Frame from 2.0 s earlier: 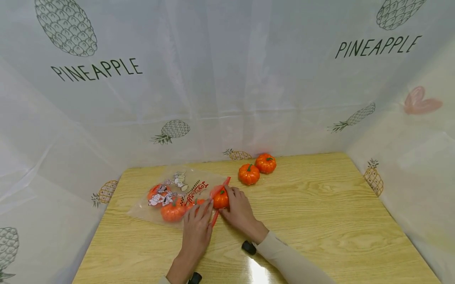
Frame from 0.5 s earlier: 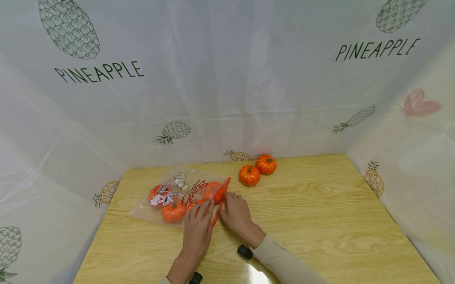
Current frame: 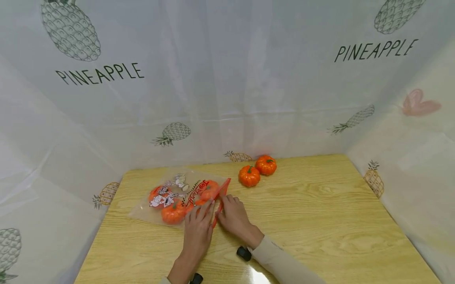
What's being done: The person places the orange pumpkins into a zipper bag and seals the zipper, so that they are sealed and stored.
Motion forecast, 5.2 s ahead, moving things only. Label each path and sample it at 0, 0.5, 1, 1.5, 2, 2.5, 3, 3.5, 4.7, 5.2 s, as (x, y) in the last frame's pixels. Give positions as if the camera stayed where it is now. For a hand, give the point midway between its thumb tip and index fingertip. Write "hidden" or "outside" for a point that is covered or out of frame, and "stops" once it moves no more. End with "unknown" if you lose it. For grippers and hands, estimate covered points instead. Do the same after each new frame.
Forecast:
small orange pumpkin: (266, 166) (266, 166) (266, 166) (266, 166) (266, 166) (265, 166) (267, 168) (276, 177) (251, 204) (234, 205)
right hand: (220, 206) (222, 208) (256, 199) (276, 179) (273, 169) (269, 168) (271, 171) (282, 179) (255, 208) (237, 208)

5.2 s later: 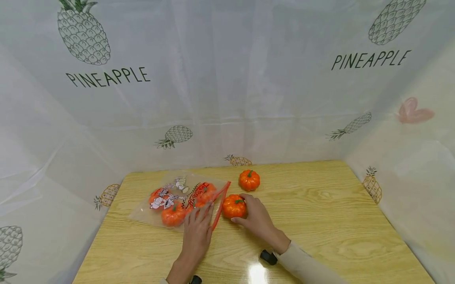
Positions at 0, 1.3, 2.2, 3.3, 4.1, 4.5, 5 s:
small orange pumpkin: (205, 193) (205, 193) (198, 188) (188, 188) stops
small orange pumpkin: (234, 207) (221, 203) (215, 197) (209, 194) stops
right hand: (237, 210) (227, 206) (223, 206) (229, 203) (256, 184) stops

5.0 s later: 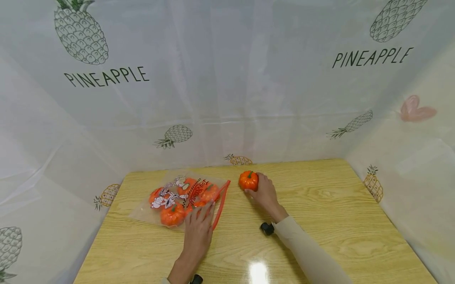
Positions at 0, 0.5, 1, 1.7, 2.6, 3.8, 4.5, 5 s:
small orange pumpkin: (188, 188) (188, 188) (188, 188) (184, 188) (180, 187) (177, 187) (174, 185) (171, 185)
small orange pumpkin: (210, 193) (210, 193) (210, 193) (204, 190) (201, 187) (198, 184) (194, 183) (193, 182)
small orange pumpkin: (249, 181) (245, 193) (233, 204) (222, 201) (218, 198) (216, 194) (211, 195) (210, 194)
right hand: (253, 184) (248, 197) (238, 208) (223, 205) (221, 200) (221, 199) (217, 199) (220, 196)

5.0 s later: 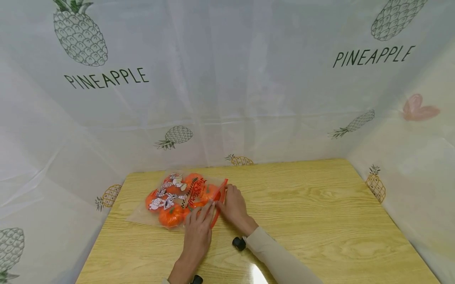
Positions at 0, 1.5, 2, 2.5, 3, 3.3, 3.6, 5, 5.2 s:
left hand: (210, 218) (206, 235) (203, 241) (205, 240) (209, 236) stops
right hand: (221, 197) (227, 205) (220, 218) (213, 232) (210, 234) (210, 233) stops

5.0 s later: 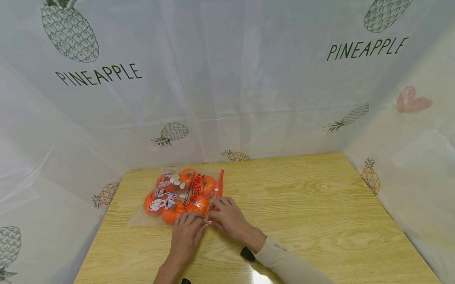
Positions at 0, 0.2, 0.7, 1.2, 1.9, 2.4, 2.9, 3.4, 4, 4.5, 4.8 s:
right hand: (209, 226) (209, 226) (207, 226) (210, 219) (211, 219) (211, 211) (212, 211) (213, 207) (218, 199) (220, 193) (225, 187)

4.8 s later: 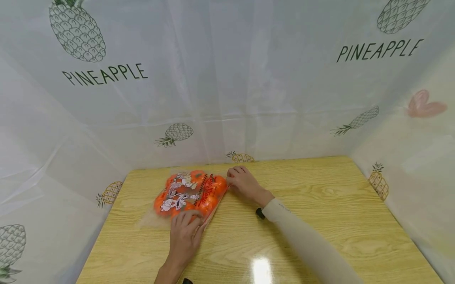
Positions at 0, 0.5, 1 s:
left hand: (206, 228) (206, 230) (219, 236)
right hand: (229, 188) (238, 177) (236, 176)

